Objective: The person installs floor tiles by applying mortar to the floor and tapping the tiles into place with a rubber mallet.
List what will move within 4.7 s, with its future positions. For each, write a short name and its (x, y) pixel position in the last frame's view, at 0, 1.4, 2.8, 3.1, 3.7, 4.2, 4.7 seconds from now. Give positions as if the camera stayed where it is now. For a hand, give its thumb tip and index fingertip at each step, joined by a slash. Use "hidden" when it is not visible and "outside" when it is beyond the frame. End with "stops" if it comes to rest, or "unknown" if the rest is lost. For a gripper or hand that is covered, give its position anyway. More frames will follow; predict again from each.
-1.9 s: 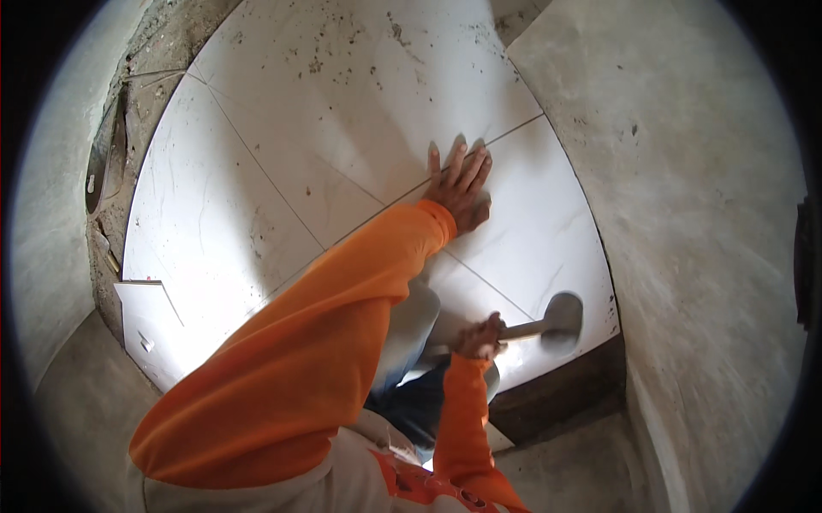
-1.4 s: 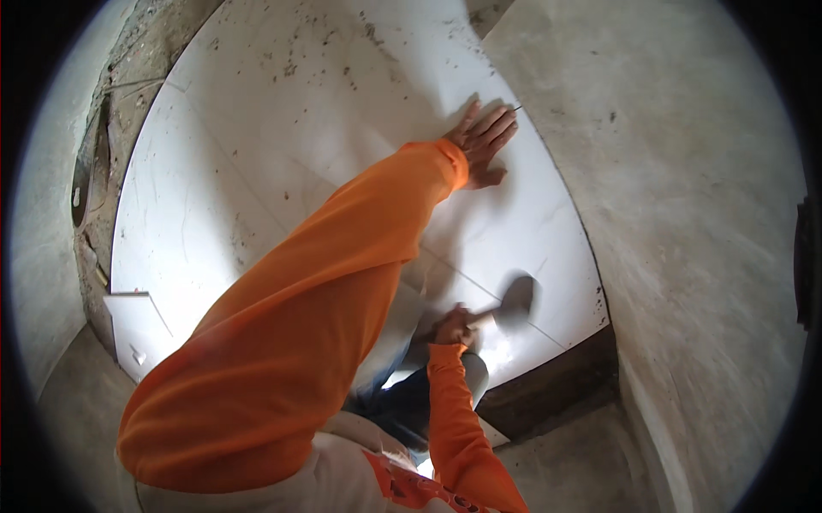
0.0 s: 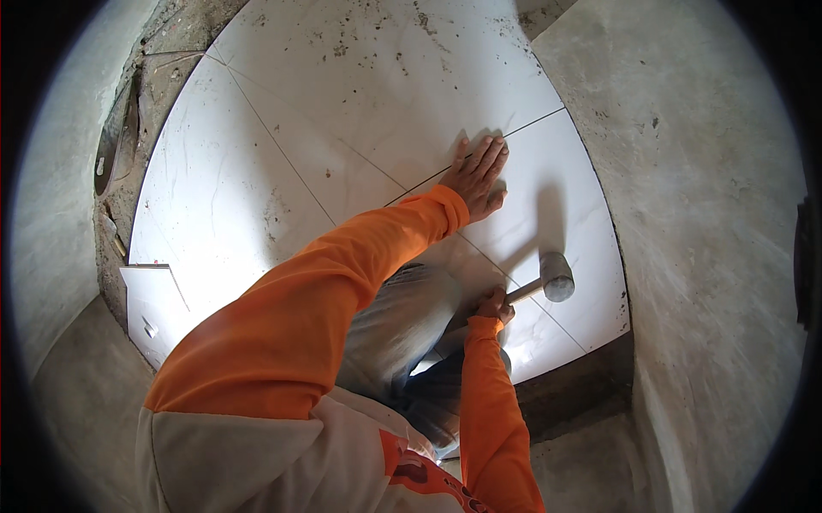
rubber mallet with wooden handle: (538, 285) (524, 329) (480, 326) (482, 335) (508, 363) (507, 361) (484, 338)
left hand: (503, 194)/(505, 152) (532, 180)/(534, 135) stops
right hand: (497, 287)/(486, 296) (476, 303)/(467, 312) (449, 328)/(447, 327) (450, 331)/(452, 329) (449, 332)/(453, 328) (459, 338)/(457, 335) (456, 324)/(450, 332)

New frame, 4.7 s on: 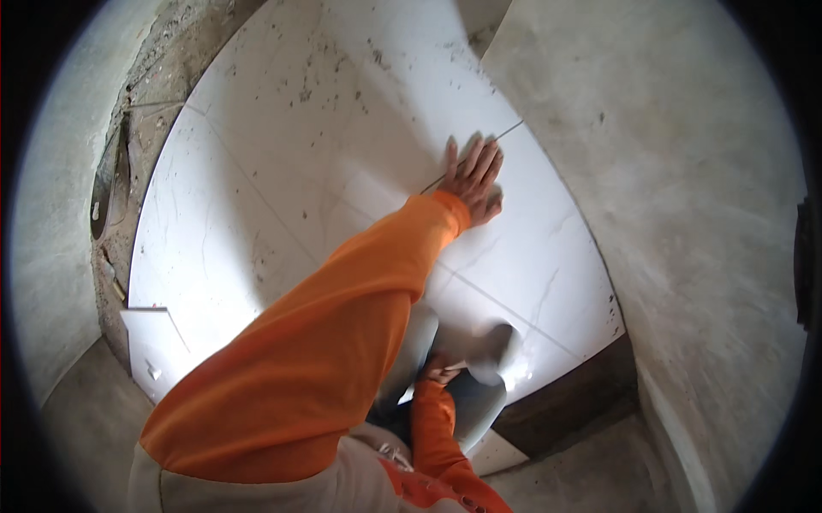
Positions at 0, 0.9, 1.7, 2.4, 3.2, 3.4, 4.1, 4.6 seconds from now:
rubber mallet with wooden handle: (474, 359) (482, 330) (492, 330) (487, 335) (500, 313) (493, 327) (484, 339) (480, 323)
left hand: (499, 198)/(498, 154) (483, 214)/(471, 169) (364, 299)/(355, 265) (414, 255)/(396, 220) (403, 253)/(390, 217) (405, 256)/(392, 220) (404, 260)/(393, 224) (398, 259)/(391, 225)
right hand: (445, 348)/(440, 357) (441, 343)/(432, 339) (453, 340)/(448, 339) (467, 364)/(484, 355) (450, 339)/(461, 329) (456, 345)/(458, 341) (455, 337)/(458, 334) (451, 329)/(449, 341)

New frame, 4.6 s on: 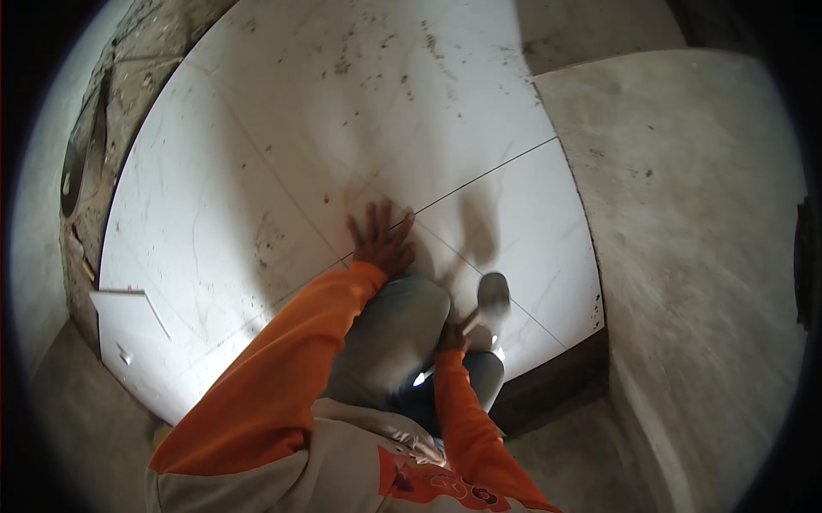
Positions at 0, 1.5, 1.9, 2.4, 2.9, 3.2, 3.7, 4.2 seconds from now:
rubber mallet with wooden handle: (480, 312) (517, 369) (514, 401) (493, 407) (451, 332) (455, 340) (454, 342) (465, 328)
left hand: (412, 248)/(409, 214) (437, 327)/(444, 307) (424, 367)/(449, 370) (433, 347)/(453, 352) (493, 282)/(512, 257) (496, 282)/(515, 262) (497, 285)/(514, 266) (493, 277)/(513, 260)
right hand: (453, 316)/(450, 328) (459, 389)/(449, 378) (464, 416)/(454, 411) (478, 413)/(477, 408) (429, 355)/(429, 359) (438, 361)/(442, 364) (441, 366)/(445, 359) (448, 356)/(447, 354)

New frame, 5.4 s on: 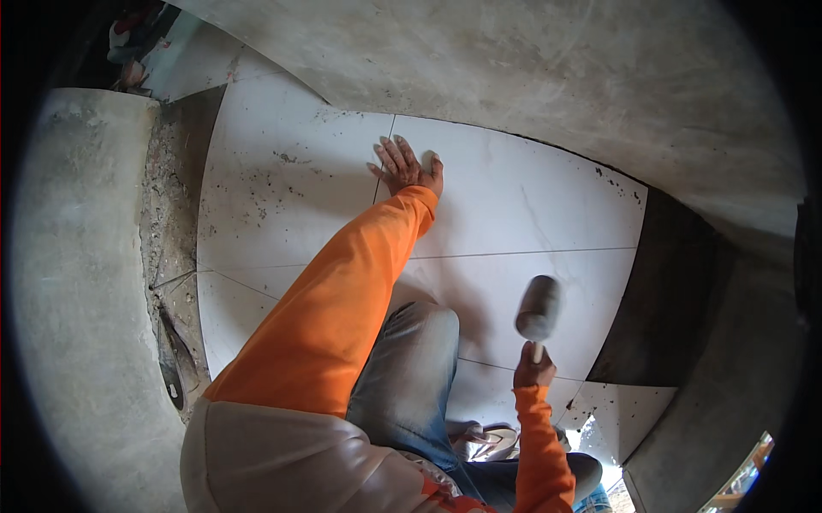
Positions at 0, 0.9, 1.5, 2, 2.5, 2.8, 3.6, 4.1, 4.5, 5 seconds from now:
rubber mallet with wooden handle: (537, 333) (552, 341) (575, 335) (534, 415) (542, 332) (547, 322) (556, 316) (566, 287) (549, 301) (575, 307)
right hand: (527, 346)/(528, 352) (534, 359)/(531, 373) (590, 376)/(591, 375) (518, 428)/(515, 429) (539, 376)/(547, 372) (550, 359)/(558, 356) (560, 350)/(560, 347) (561, 333)/(558, 329) (553, 343)/(559, 340) (579, 334)/(580, 336)

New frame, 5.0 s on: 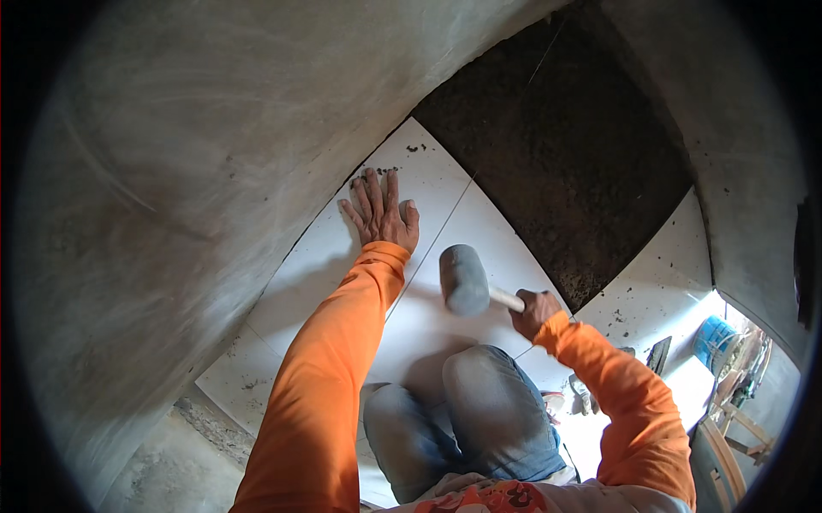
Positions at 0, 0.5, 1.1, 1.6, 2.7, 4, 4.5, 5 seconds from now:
rubber mallet with wooden handle: (485, 291) (511, 287) (512, 259) (535, 258) (526, 283) (448, 285) (433, 322) (391, 319)
left hand: (409, 206)/(390, 174) (408, 201)/(390, 172) (313, 312)/(285, 321) (317, 326)/(295, 326) (351, 409)/(330, 418) (321, 320)/(296, 314) stops
right hand: (512, 309)/(517, 308) (527, 299)/(535, 300) (541, 284)/(556, 288) (545, 280)/(559, 282) (553, 294)/(565, 299) (449, 294)/(462, 290) (443, 317)/(452, 317) (418, 322)/(434, 316)

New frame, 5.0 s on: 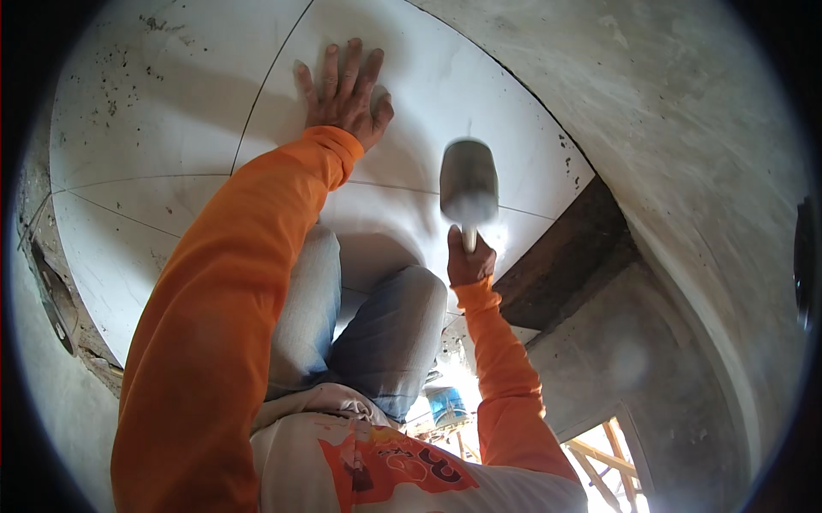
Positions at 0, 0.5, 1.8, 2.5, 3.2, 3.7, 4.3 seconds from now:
rubber mallet with wooden handle: (469, 212) (483, 207) (498, 208) (481, 135) stops
metal putty knife: hidden hidden hidden (442, 368) (363, 355) (422, 339) (614, 230)
left hand: (381, 99)/(379, 55) (390, 97)/(378, 51) (470, 111)/(464, 68) (420, 63)/(436, 36) (429, 72)/(427, 34) (438, 77)/(433, 41) (437, 85)/(439, 48)
right hand: (452, 225)/(458, 234) (468, 229)/(475, 225) (476, 235)/(474, 241) (458, 278)/(473, 279) (347, 355)/(363, 358) (402, 347)/(416, 342) (574, 208)/(572, 201)

